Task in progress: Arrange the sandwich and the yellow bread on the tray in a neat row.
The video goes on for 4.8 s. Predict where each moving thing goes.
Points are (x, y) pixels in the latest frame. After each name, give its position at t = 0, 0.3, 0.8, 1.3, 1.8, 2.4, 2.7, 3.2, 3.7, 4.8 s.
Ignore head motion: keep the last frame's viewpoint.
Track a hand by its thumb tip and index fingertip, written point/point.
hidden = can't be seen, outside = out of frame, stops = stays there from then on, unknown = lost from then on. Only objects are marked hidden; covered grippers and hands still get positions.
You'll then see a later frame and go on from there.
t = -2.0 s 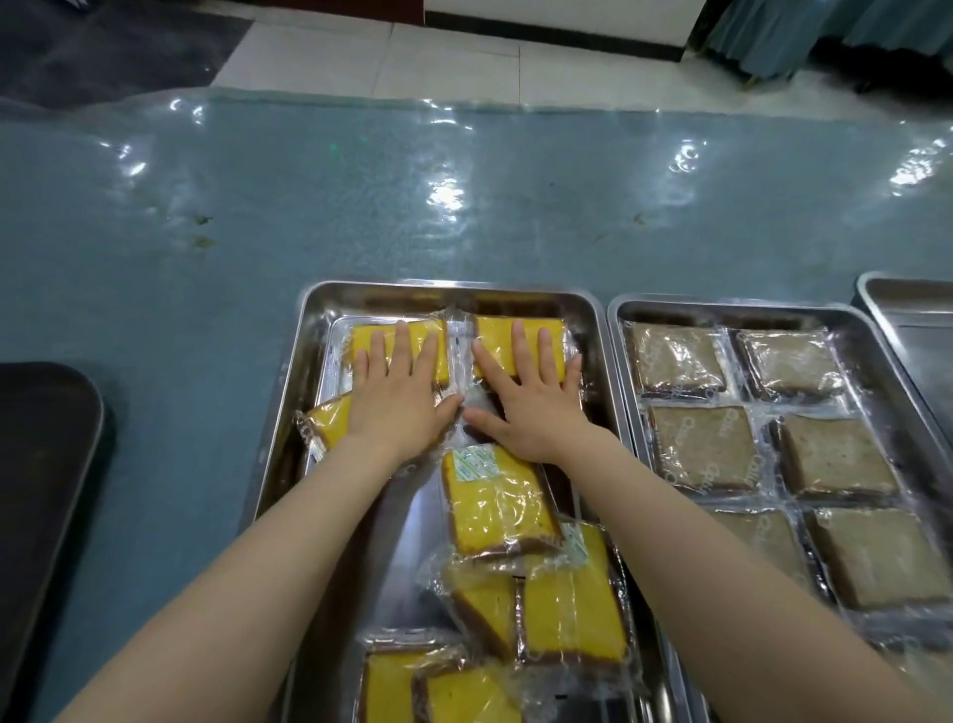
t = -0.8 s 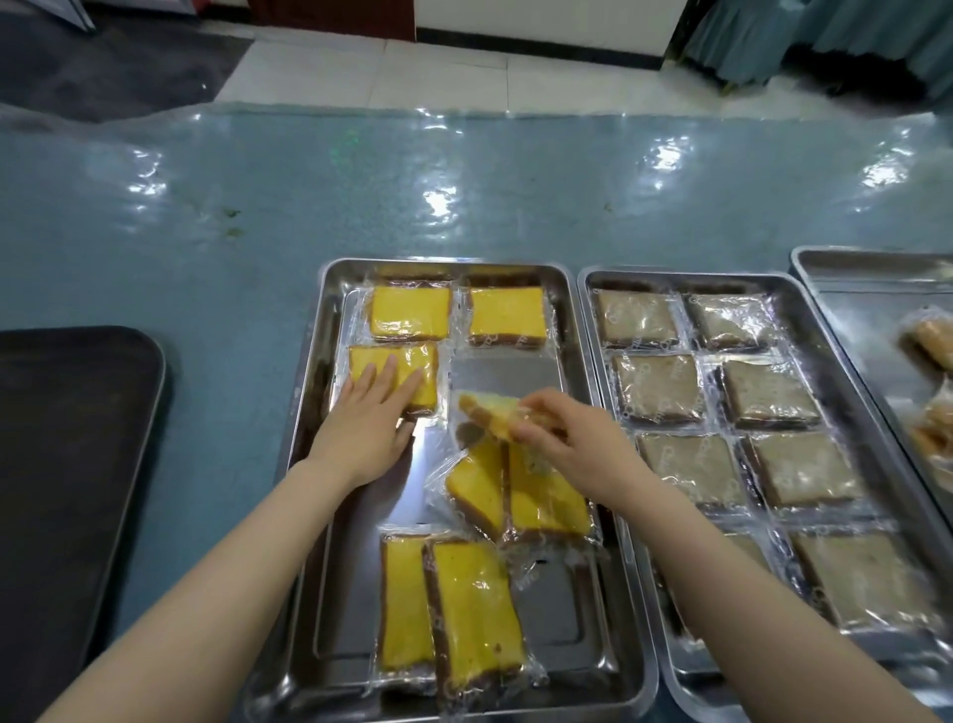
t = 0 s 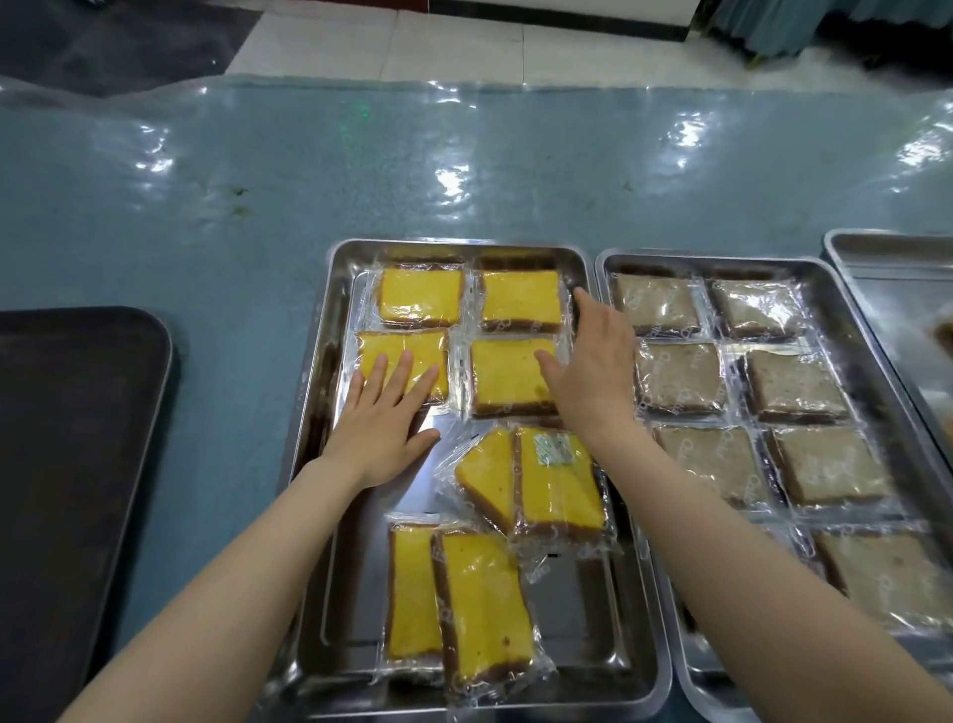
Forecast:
wrapped yellow bread slice: (487, 474) (487, 474) (487, 474) (481, 485) (402, 462) (397, 454) stops
wrapped yellow bread slice: (558, 480) (558, 480) (556, 480) (553, 495) (538, 450) (529, 452) stops
wrapped yellow bread slice: (414, 590) (414, 590) (414, 590) (414, 590) (414, 590) (414, 590) (414, 590) (428, 563) (370, 557) (389, 562)
wrapped yellow bread slice: (485, 607) (485, 607) (485, 607) (485, 607) (485, 607) (485, 607) (485, 607) (499, 587) (528, 601) (550, 637)
left hand: (438, 425)/(433, 360) (439, 426)/(434, 358) (428, 432)/(421, 395) (450, 464)/(443, 457) (372, 473)/(327, 426) (453, 501)/(432, 442) (451, 501)/(431, 443) (431, 601)/(392, 562) (324, 552)/(373, 510) (465, 606)/(427, 523)
right hand: (541, 348)/(574, 298) (501, 401)/(491, 381) (536, 426)/(529, 403) (551, 555)/(540, 470) (578, 434)/(575, 410) (541, 491)/(537, 430) (515, 515)/(515, 452) (475, 644)/(504, 521) (562, 609)/(499, 581) (526, 618)/(519, 538)

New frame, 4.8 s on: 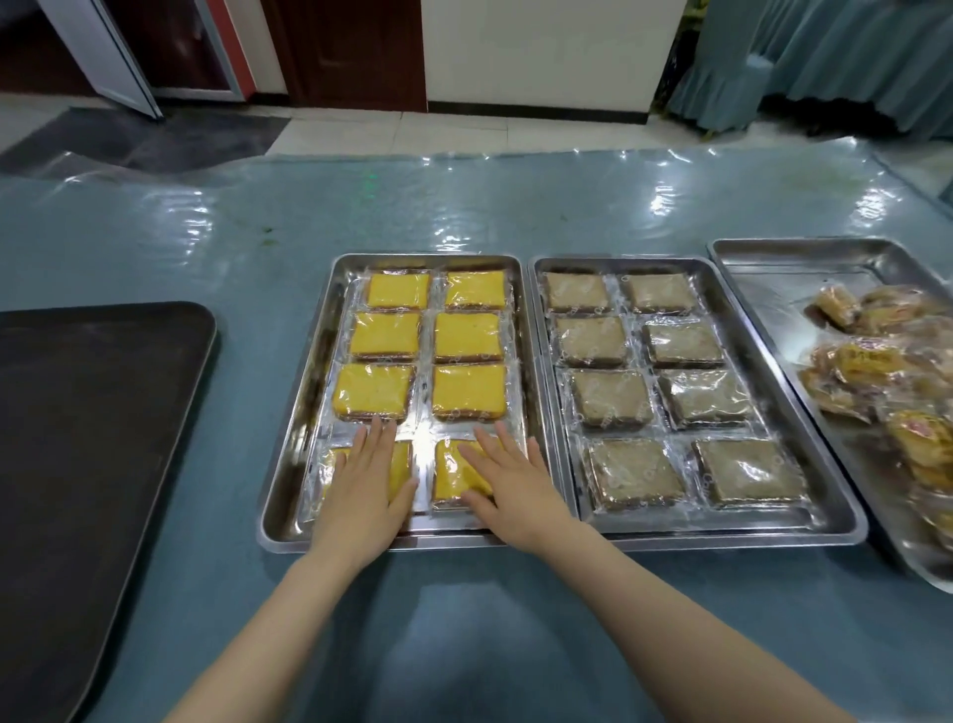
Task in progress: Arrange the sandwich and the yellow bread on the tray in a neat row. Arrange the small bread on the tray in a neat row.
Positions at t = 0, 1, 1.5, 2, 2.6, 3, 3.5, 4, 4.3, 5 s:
wrapped yellow bread slice: (368, 471) (399, 483) (399, 483) (399, 483) (399, 483) hidden hidden hidden hidden hidden
wrapped yellow bread slice: (468, 471) (644, 476) hidden hidden hidden hidden hidden hidden hidden hidden
small bun in yellow-label wrapper: (868, 362) (868, 362) (868, 362) (845, 316) (761, 271) stops
small bun in yellow-label wrapper: (837, 306) (837, 306) (837, 306) (837, 306) (837, 306) (827, 303) (814, 300) (794, 309) (797, 299) (814, 286)
left hand: (416, 471)/(389, 412) (823, 424)/(810, 373) (862, 378)/(851, 338) (842, 337)/(823, 304) (823, 342)/(779, 308) (814, 342)/(780, 309) (803, 345)/(777, 310) (800, 348)/(771, 313) (798, 349)/(771, 314) (835, 349)/(825, 329)
right hand: (461, 485)/(459, 435) (916, 443)/(890, 417) (937, 384)/(934, 357) (859, 333)/(858, 287) (775, 294)/(759, 269) (801, 286)/(790, 274) (823, 285)/(819, 280) (819, 306)/(806, 287) (811, 315)/(789, 284) (816, 307)/(805, 282)

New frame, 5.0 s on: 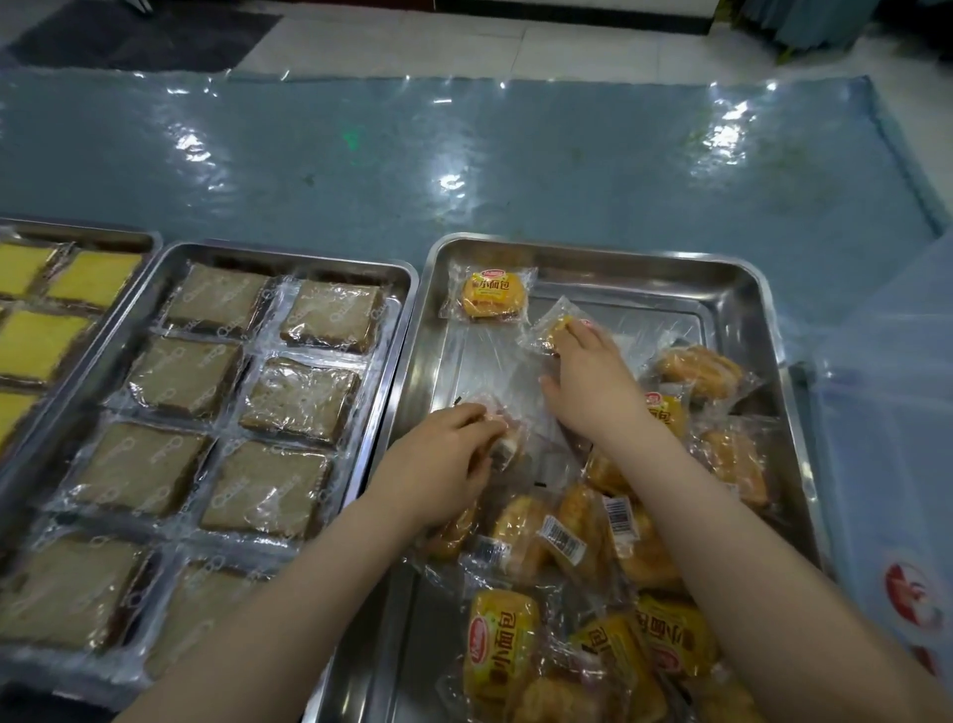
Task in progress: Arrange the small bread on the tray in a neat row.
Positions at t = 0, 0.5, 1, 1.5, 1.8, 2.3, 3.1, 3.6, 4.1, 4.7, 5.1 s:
small bun in yellow-label wrapper: (566, 332) (569, 305) stops
small bun in yellow-label wrapper: (493, 435) (496, 421) (470, 388) (461, 376) (478, 410) (486, 341) (478, 355) stops
small bun in yellow-label wrapper: (700, 373) (700, 373) (700, 373) (700, 373) (700, 373) (700, 373) (695, 364) (651, 303) (618, 333) (684, 329) (677, 327)
left hand: (494, 453)/(510, 413) (508, 434)/(501, 391) (427, 381)/(437, 362) (456, 395)/(447, 380) (479, 418)/(454, 361) (476, 419)/(473, 342) (512, 413)/(508, 342) (561, 366)/(554, 296) (580, 285)/(593, 288) (577, 347)/(590, 309) (589, 349)/(590, 304)
right hand: (544, 369)/(557, 323) (557, 339)/(547, 303) (509, 389)/(508, 375) (495, 391)/(508, 374) (494, 380)/(495, 371) (491, 344)/(521, 348) (710, 395)/(697, 354) (704, 311)/(719, 276) (681, 318)/(689, 287) (700, 315)/(780, 293) (687, 367)/(660, 332)

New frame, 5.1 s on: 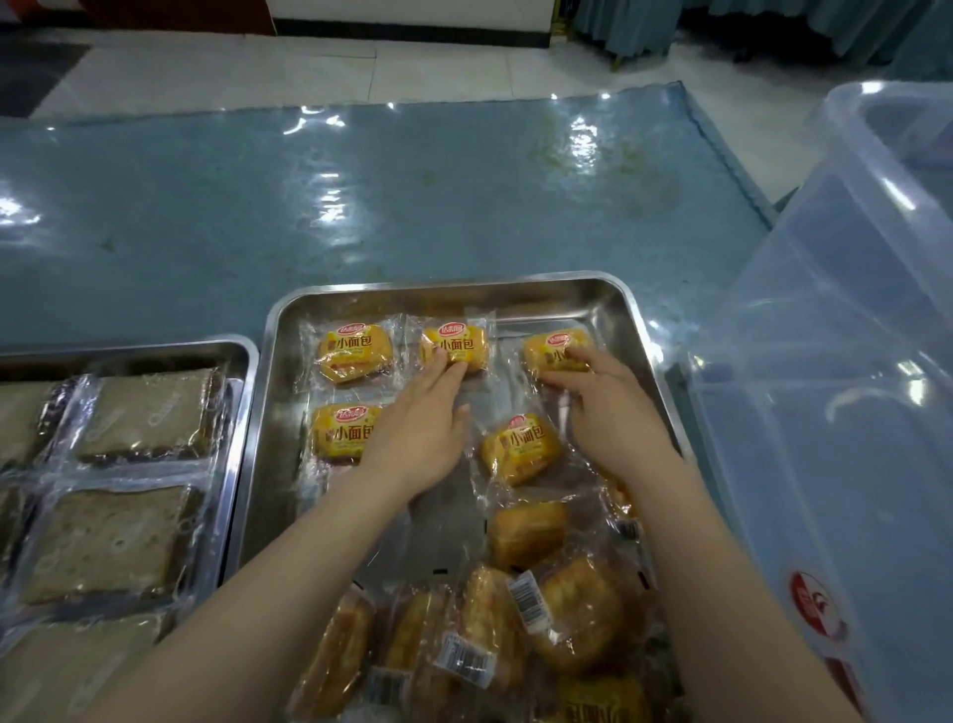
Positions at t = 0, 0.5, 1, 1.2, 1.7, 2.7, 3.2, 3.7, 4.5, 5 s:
small bun in yellow-label wrapper: (520, 446) (520, 446) (495, 434) (493, 432) (462, 427) stops
small bun in yellow-label wrapper: (630, 500) (630, 500) (630, 500) (630, 500) (630, 500) (591, 484) (590, 482) (584, 481) (570, 418) (575, 421)
small bun in yellow-label wrapper: (529, 531) (529, 531) (529, 531) (529, 531) (529, 531) (529, 531) (529, 531) (479, 526) (420, 541) (416, 552)
left hand: (471, 399)/(464, 348) (441, 431)/(473, 391) (428, 506)/(473, 415) (432, 505)/(470, 413) (411, 473)/(432, 409) (413, 587)/(392, 524) (442, 541)/(422, 476) (430, 501)/(449, 487) (380, 499)/(405, 475) (364, 544)/(369, 500)
right hand: (574, 396)/(542, 363) (553, 413)/(551, 367) (503, 444)/(499, 390) (504, 443)/(504, 389) (481, 426)/(491, 385) (653, 447)/(606, 462) (603, 456)/(620, 440) (598, 472)/(597, 430) (537, 468)/(536, 394) (477, 518)/(467, 525)

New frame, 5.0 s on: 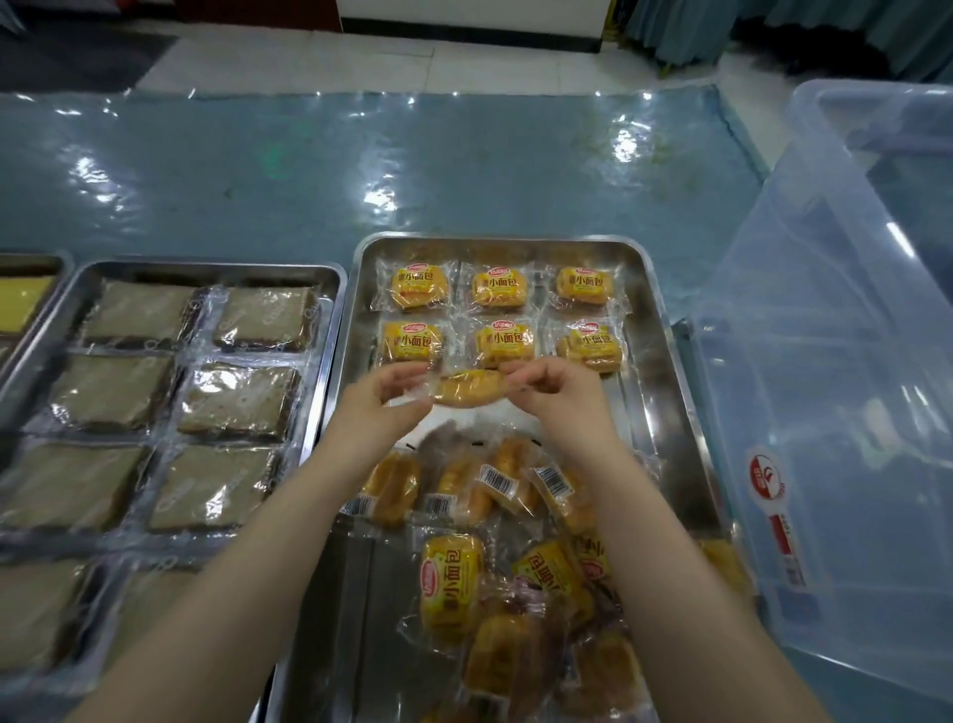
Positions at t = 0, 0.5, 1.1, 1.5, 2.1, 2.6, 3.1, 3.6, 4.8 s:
small bun in yellow-label wrapper: (471, 388) (459, 401) (499, 384) (508, 399) stops
small bun in yellow-label wrapper: (390, 487) (390, 487) (403, 481) (405, 491) (378, 441) (404, 419) (434, 354) (415, 403) (416, 404)
small bun in yellow-label wrapper: (512, 473) (512, 473) (512, 473) (512, 473) (512, 473) (512, 473) (512, 473) hidden (539, 487)
small bun in yellow-label wrapper: (567, 495) (567, 495) (567, 495) (567, 495) (567, 495) (567, 495) (567, 495) (567, 495) (610, 463)
left hand: (427, 401)/(434, 369) (423, 425)/(412, 403) (420, 491)/(417, 429) (408, 530)/(422, 437) (325, 398)/(365, 402) (349, 417)/(364, 415) (348, 447)/(328, 394) (370, 452)/(341, 395) (453, 537)/(448, 516)
right hand: (510, 397)/(504, 389) (503, 386)/(523, 354) (508, 391)/(505, 356) (499, 433)/(493, 409) (426, 427)/(420, 417) (453, 394)/(467, 394) (436, 350)/(442, 319) (416, 434)/(408, 367) (547, 488)/(548, 474)

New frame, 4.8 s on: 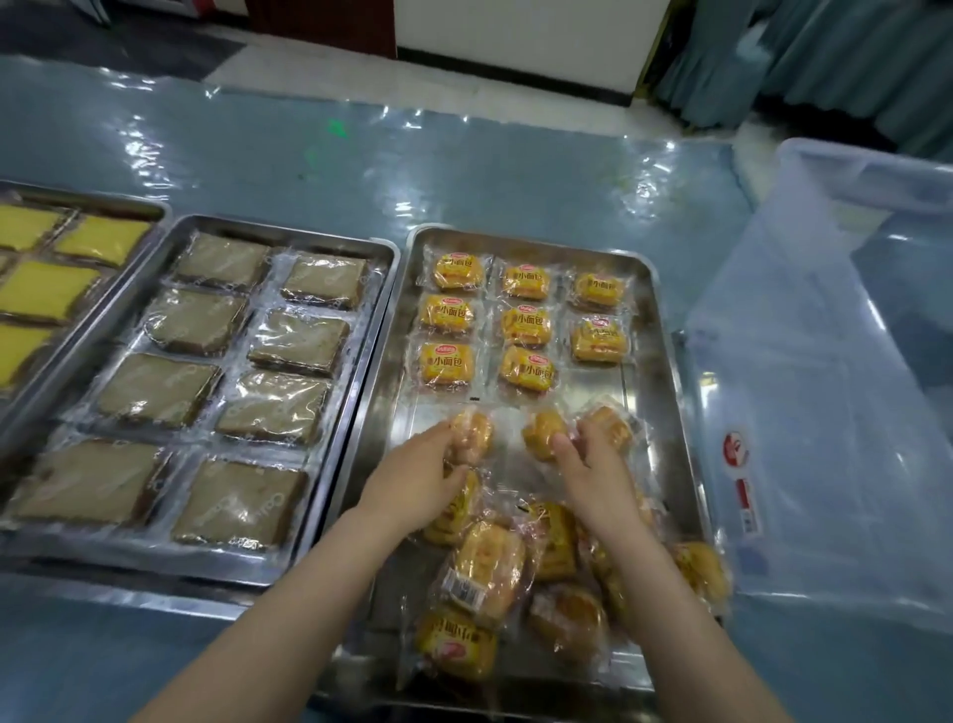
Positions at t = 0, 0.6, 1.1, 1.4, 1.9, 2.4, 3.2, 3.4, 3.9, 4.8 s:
small bun in yellow-label wrapper: (546, 432) (533, 411) (547, 395) (619, 356) (598, 378) (609, 387) stops
small bun in yellow-label wrapper: (469, 435) (467, 441) (466, 447) (466, 447) (458, 437) (446, 441) (474, 405) (476, 422) (483, 442) (474, 411)
left hand: (470, 465)/(467, 449) (478, 398)/(496, 407) (503, 386)/(502, 389) (494, 394)/(502, 367) (475, 449)/(473, 400) (464, 473)/(439, 402) (431, 382)/(453, 377) (442, 420)/(445, 400) (440, 418)/(445, 399) (442, 396)/(430, 379)
right hand: (553, 433)/(553, 427) (574, 406)/(561, 399) (588, 399)/(587, 385) (660, 372)/(651, 361) (568, 411)/(575, 370) (561, 419)/(567, 383) (483, 422)/(500, 399) (483, 434)/(494, 411) (497, 439)/(495, 425) (499, 404)/(506, 400)

